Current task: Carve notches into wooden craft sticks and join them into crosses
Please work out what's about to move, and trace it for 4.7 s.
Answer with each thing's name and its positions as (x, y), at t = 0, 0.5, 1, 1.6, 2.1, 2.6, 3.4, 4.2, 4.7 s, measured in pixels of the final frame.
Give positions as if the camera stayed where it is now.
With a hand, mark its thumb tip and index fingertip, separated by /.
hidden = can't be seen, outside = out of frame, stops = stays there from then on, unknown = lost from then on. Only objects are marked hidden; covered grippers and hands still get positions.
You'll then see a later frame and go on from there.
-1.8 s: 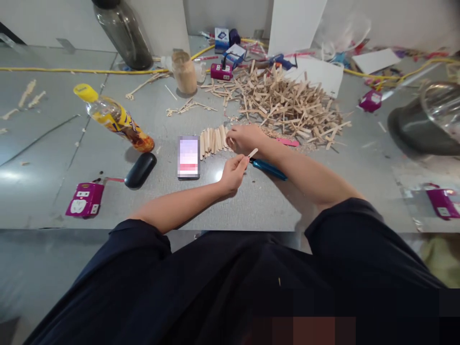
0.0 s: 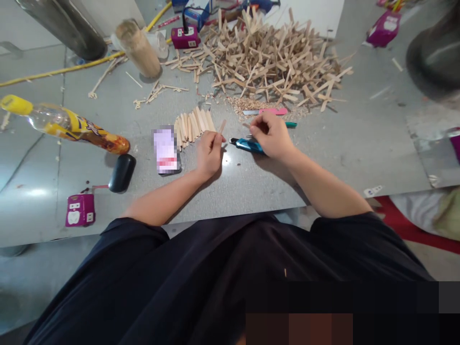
blue utility knife: (247, 146) (247, 146) (247, 145) (274, 105) (248, 148) (230, 149) (262, 152) (260, 145) (268, 142)
notched wooden craft stick: (221, 129) (217, 136) (215, 139) stops
wooden craft stick: (247, 125) hidden hidden hidden hidden (239, 149) (247, 158) (237, 156) (239, 156)
left hand: (219, 132)/(221, 144) (218, 147)/(216, 140) (247, 194)/(248, 184) (259, 169)/(257, 170) (245, 157)/(238, 149) (234, 157)/(226, 151) (241, 183)/(240, 155) (250, 198)/(261, 172) (254, 201)/(262, 163)
right hand: (245, 129)/(252, 130) (242, 125)/(253, 126) (239, 151)/(249, 144) (261, 109)/(280, 113) (236, 137)/(254, 146) (233, 155)/(232, 152) (248, 161)/(235, 139) (269, 141)/(228, 122) (278, 133)/(242, 111)

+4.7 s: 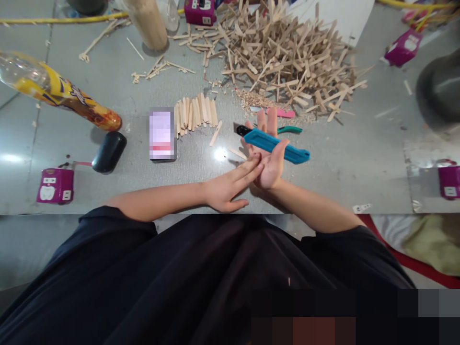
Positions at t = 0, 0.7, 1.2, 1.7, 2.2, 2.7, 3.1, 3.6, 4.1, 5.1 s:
blue utility knife: (273, 145) (276, 129) (292, 127) (275, 149) (269, 162) (268, 165) (265, 168) stops
left hand: (247, 202)/(262, 166) (245, 193)/(258, 164) (244, 192)/(257, 176) (243, 186)/(245, 160) (241, 184)/(249, 162) (239, 193)/(249, 166) (239, 193)/(249, 170) (239, 195)/(246, 165) (240, 192)/(244, 169) (239, 192)/(245, 170)
right hand: (285, 136)/(251, 107) (299, 119)/(256, 97) (295, 110)/(261, 105) (254, 152)/(252, 129) (252, 165)/(246, 149) (250, 166)/(244, 154) (248, 169)/(241, 153) (248, 170)/(240, 158) stops

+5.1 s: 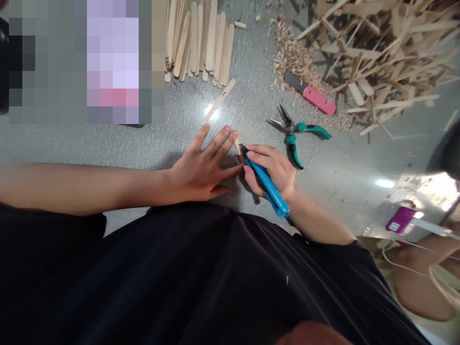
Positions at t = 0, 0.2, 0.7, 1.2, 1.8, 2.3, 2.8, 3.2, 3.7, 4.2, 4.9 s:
blue utility knife: (266, 183) (266, 183) (267, 183) (266, 183) (266, 185) (265, 187) (265, 190) (265, 192) (264, 195) (267, 201) (257, 192)
left hand: (224, 187)/(241, 164) (227, 186)/(242, 166) (224, 188)/(237, 167) (225, 189)/(243, 163) (221, 191)/(247, 162) (219, 190)/(246, 162) (220, 191)/(239, 162) (220, 191)/(240, 162) (219, 190)/(236, 162) (218, 192)/(239, 160) (219, 194)/(241, 163)
right hand: (244, 169)/(244, 156) (244, 168)/(244, 155) (245, 168)/(244, 155) (247, 168)/(244, 155) (247, 169)/(245, 159) (245, 172)/(242, 161) (246, 171)/(241, 162) (246, 173)/(241, 164) (246, 175)/(240, 166) (249, 179)/(246, 171) (248, 172)/(236, 165)

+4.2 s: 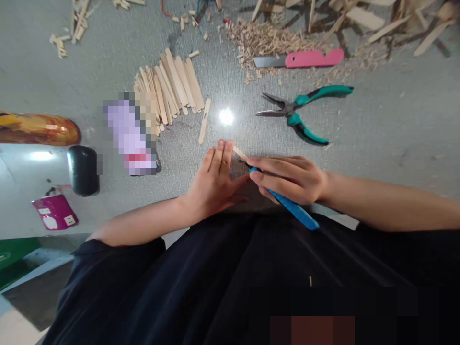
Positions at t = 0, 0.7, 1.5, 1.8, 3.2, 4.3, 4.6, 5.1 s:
blue utility knife: (285, 199) (271, 192) (269, 193) (268, 193) (270, 192) (276, 193) stops
right hand: (258, 181)/(251, 175) (254, 175)/(242, 171) (253, 174)/(241, 171) (252, 172)/(240, 170) (255, 171)/(239, 169) (251, 169)/(248, 172) stops

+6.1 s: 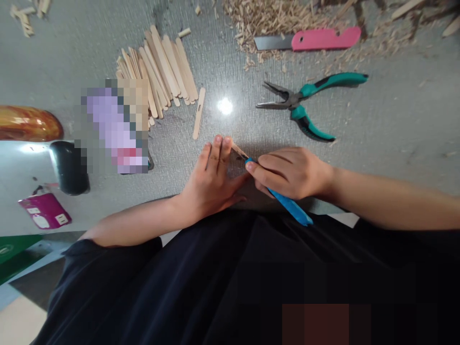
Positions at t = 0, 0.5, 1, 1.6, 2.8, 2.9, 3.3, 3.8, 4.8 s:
blue utility knife: (281, 196) (282, 196) (276, 191) (294, 178) (301, 173) (302, 172) (300, 173) (300, 174) (314, 172)
left hand: (240, 195)/(249, 161) (237, 195)/(250, 161) (238, 194)/(247, 159) (241, 191)/(254, 160) (245, 175)/(246, 148) (245, 174)/(245, 147) (240, 172)/(247, 149) stops
right hand: (254, 172)/(251, 173) (256, 171)/(252, 172) (250, 176)/(246, 168) (257, 169)/(246, 160) (252, 170)/(253, 159) (252, 169)/(252, 160) (252, 168)/(250, 163) (254, 174)/(248, 165) (262, 169)/(259, 158)

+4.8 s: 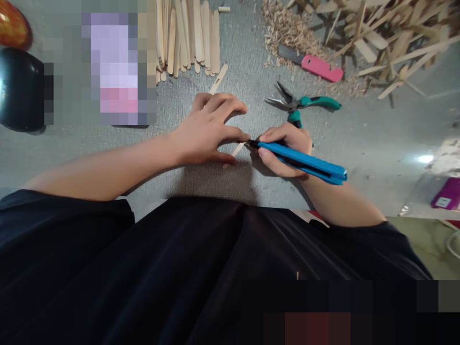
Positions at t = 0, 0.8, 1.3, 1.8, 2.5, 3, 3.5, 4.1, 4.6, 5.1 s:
blue utility knife: (300, 162) (287, 169) (281, 174) (285, 174) (290, 175) (303, 166) (302, 158) (301, 148) (291, 145) (289, 146)
wooden craft stick: (238, 149) (237, 151) (237, 153) (237, 154) (236, 155) (238, 152) (238, 150) (238, 146) (244, 128) (245, 132)
left hand: (237, 157)/(244, 141) (238, 159)/(245, 142) (237, 159)/(245, 139) (239, 159)/(244, 135) (237, 160)/(242, 134) (236, 163)/(246, 140) (239, 167)/(250, 134) (230, 175)/(237, 144) (228, 170)/(244, 133) (229, 170)/(248, 143)
right hand: (259, 154)/(257, 145) (249, 163)/(246, 152) (251, 161)/(245, 158) (250, 163)/(246, 159) (252, 160)/(252, 163) (260, 159)/(260, 150) unknown

